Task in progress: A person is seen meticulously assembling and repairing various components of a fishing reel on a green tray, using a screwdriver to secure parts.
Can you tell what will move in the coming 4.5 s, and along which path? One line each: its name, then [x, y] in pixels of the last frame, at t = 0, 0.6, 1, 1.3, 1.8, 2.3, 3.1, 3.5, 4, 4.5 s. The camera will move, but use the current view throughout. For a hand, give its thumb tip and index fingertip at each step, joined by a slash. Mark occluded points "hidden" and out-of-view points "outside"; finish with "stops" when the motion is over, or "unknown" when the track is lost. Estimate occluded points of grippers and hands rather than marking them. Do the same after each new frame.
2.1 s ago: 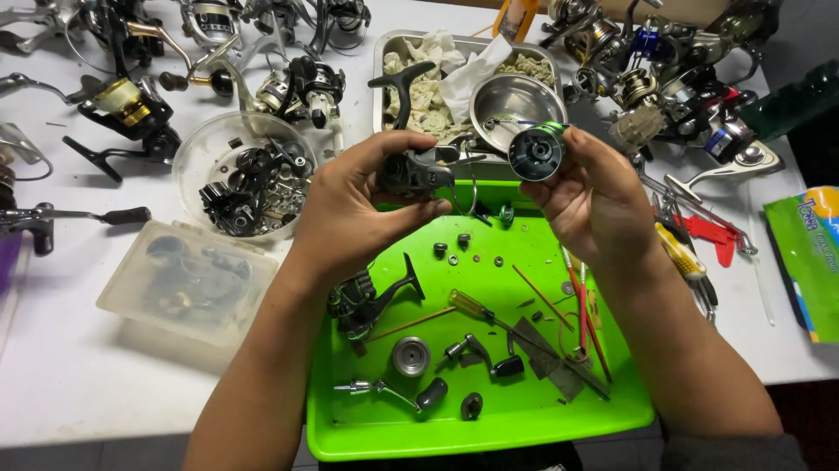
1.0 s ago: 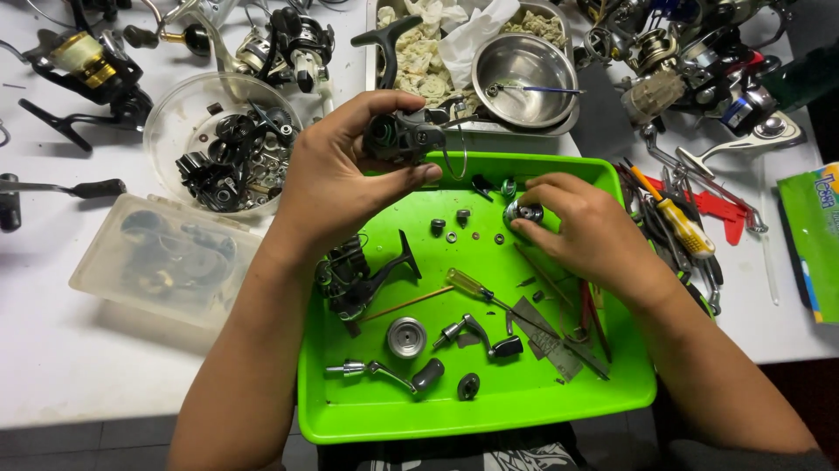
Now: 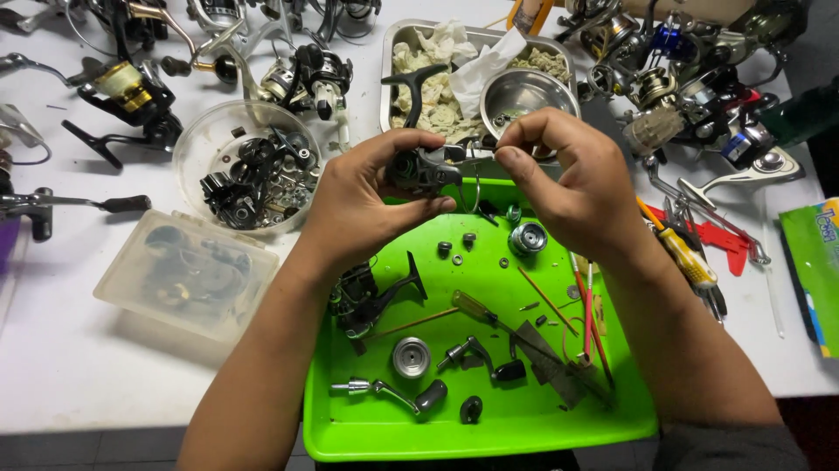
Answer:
dark grey spinning reel body: [422, 169] [419, 174] [425, 178] [425, 178] [429, 181] [427, 180] [431, 182] stops
small brown washer: [496, 153] [490, 160] [492, 167] [494, 168] [491, 176] hidden hidden hidden hidden hidden
right hand: [506, 152]/[504, 152] [497, 164]/[499, 164] [498, 175]/[507, 174] [496, 179]/[508, 183] [512, 184]/[505, 174] [499, 183]/[506, 171] [494, 183]/[496, 176] [491, 183]/[494, 179] [494, 188]/[493, 186] [490, 184]/[488, 178]

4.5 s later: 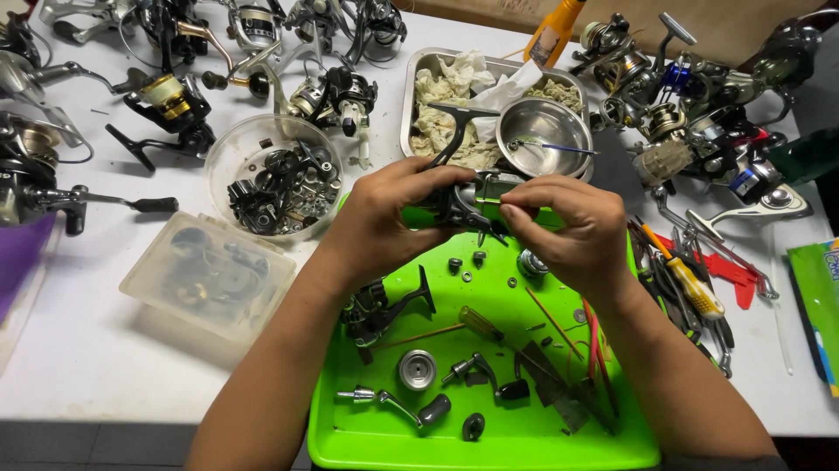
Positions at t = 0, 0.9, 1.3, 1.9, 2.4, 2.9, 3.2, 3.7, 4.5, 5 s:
dark grey spinning reel body: [450, 203] [428, 181] [436, 177] [440, 185] [440, 187] [440, 187] [440, 190] [443, 189] [449, 203] [444, 208]
green-rimmed reel spool: [531, 264] [531, 264] [539, 258] [522, 158] [504, 174] [496, 176] [495, 184] [494, 185] [494, 203] [488, 209]
left hand: [461, 226]/[472, 172] [456, 212]/[450, 153] [462, 215]/[454, 154] [470, 225]/[460, 159] [472, 224]/[459, 157] [470, 225]/[462, 160] [467, 228]/[459, 169] [465, 231]/[462, 165] [470, 238]/[476, 171] [470, 243]/[478, 182]
right hand: [504, 204]/[503, 198] [561, 223]/[558, 205] [536, 278]/[535, 248] [558, 152]/[560, 168] [541, 169]/[543, 183] [517, 198]/[518, 185] [510, 206]/[517, 188] [508, 211]/[511, 163] [490, 231]/[502, 176] [476, 240]/[494, 180]

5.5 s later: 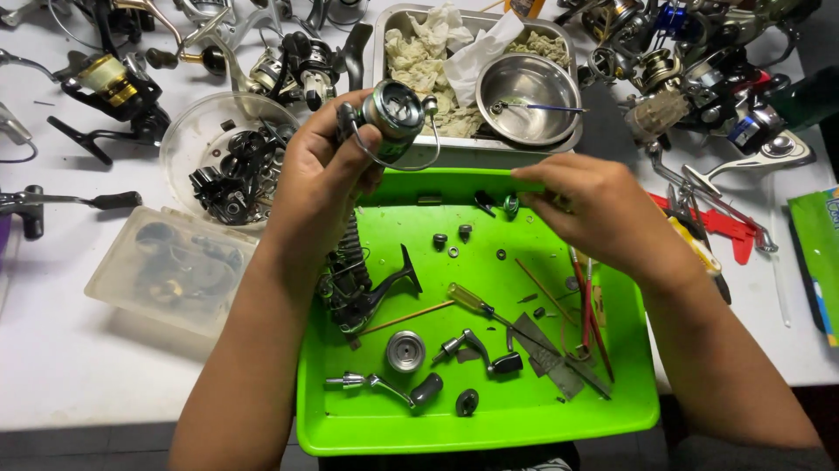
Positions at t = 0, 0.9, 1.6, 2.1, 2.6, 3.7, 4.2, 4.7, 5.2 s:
dark grey spinning reel body: [367, 131] [392, 160] [411, 176] [421, 182] [426, 186] [417, 186] [412, 183] stops
green-rimmed reel spool: [396, 109] [434, 151] [454, 171] [461, 180] [459, 185] [451, 184] [446, 180] stops
green drag knob: [510, 205] [536, 160] [477, 172] [478, 183] [474, 186] [468, 187] stops
left hand: [371, 139]/[385, 102] [435, 187]/[427, 128] [443, 205]/[445, 142] [438, 216]/[445, 150] [432, 210]/[450, 156] [435, 216]/[444, 160] stops
right hand: [523, 203]/[511, 177] [536, 185]/[537, 140] [475, 199]/[484, 156] [489, 174]/[486, 197] [480, 191]/[483, 214] [478, 184]/[476, 180] [470, 189]/[475, 175] [471, 189]/[469, 164] [474, 184]/[472, 171]

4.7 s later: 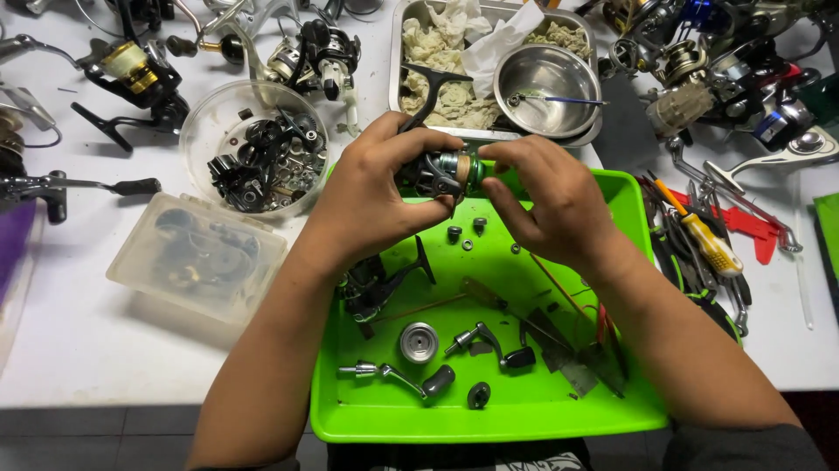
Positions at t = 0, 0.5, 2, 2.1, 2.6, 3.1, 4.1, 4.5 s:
green-rimmed reel spool: [463, 170] [463, 172] [463, 167] [464, 167] [463, 165] [480, 169] stops
left hand: [446, 202]/[456, 149] [450, 204]/[458, 150] [450, 199]/[456, 144] [451, 200]/[457, 145] [451, 198]/[457, 142] [472, 207]/[464, 150] [467, 199]/[462, 137] [467, 201]/[463, 138]
right hand: [488, 181]/[486, 155] [491, 176]/[489, 163] [490, 184]/[491, 157] [487, 182]/[491, 155] [488, 183]/[494, 158] [500, 169]/[501, 179] [499, 178]/[496, 145] [506, 172]/[502, 152]

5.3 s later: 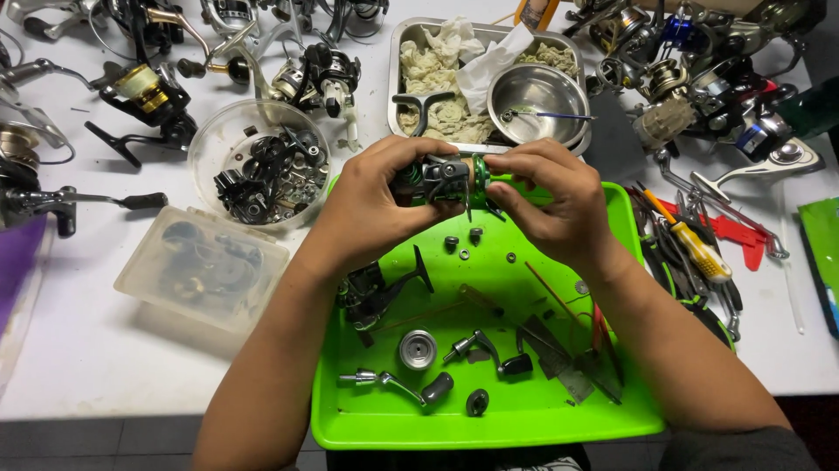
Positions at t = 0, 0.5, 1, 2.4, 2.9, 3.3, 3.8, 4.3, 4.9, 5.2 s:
dark grey spinning reel body: [433, 179] [428, 167] [428, 180] [494, 82] [517, 102] [525, 121] [491, 165] [485, 179] [474, 189] [470, 194]
green-rimmed reel spool: [473, 179] [466, 161] [471, 176] [471, 10] [499, 46] [524, 66] [453, 180] [436, 190] [430, 194] [425, 197]
green drag knob: [488, 181] [483, 162] [491, 176] outside [497, 23] [527, 42] [467, 126] [423, 188] [416, 195] [411, 197]
left hand: [458, 212]/[455, 153] [455, 200]/[449, 137] [462, 217]/[459, 147] [458, 52]/[532, 55] [493, 97]/[532, 93] [506, 135]/[516, 85] [459, 151]/[475, 125] [474, 200]/[476, 152] [480, 213]/[474, 159] [473, 214]/[469, 161]
right hand: [488, 185]/[489, 163] [498, 175]/[491, 157] [500, 176]/[499, 157] [486, 156]/[522, 78] [534, 147]/[514, 102] [539, 150]/[530, 115] [511, 181]/[513, 148] [518, 196]/[533, 145] [501, 203]/[498, 146] [490, 216]/[487, 147]

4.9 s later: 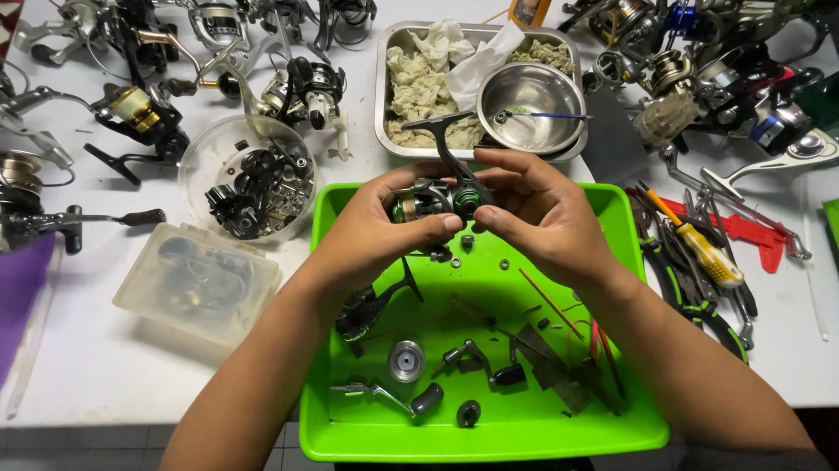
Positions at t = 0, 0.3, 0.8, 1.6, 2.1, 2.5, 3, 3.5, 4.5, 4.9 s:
dark grey spinning reel body: [455, 200] [450, 206] [456, 217] [458, 215] [462, 202] [465, 196] [425, 180] [398, 179] [413, 191] [411, 189]
green-rimmed reel spool: [409, 207] [403, 211] [406, 216] [410, 212] [412, 206] [426, 205] hidden hidden hidden hidden
left hand: [459, 226]/[455, 168] [451, 227]/[449, 171] [449, 233]/[448, 187] [442, 231]/[444, 191] [457, 217]/[458, 167] [470, 221]/[478, 176] [426, 199]/[435, 149] [397, 198]/[408, 149] [411, 207]/[425, 161] [410, 204]/[426, 161]
right hand: [483, 214]/[480, 155] [470, 228]/[467, 156] [465, 242]/[458, 202] [475, 241]/[472, 179] [486, 222]/[484, 163] [490, 207]/[476, 164] [544, 207]/[561, 233] [534, 228]/[521, 214] [499, 218]/[487, 210] [493, 203]/[473, 186]

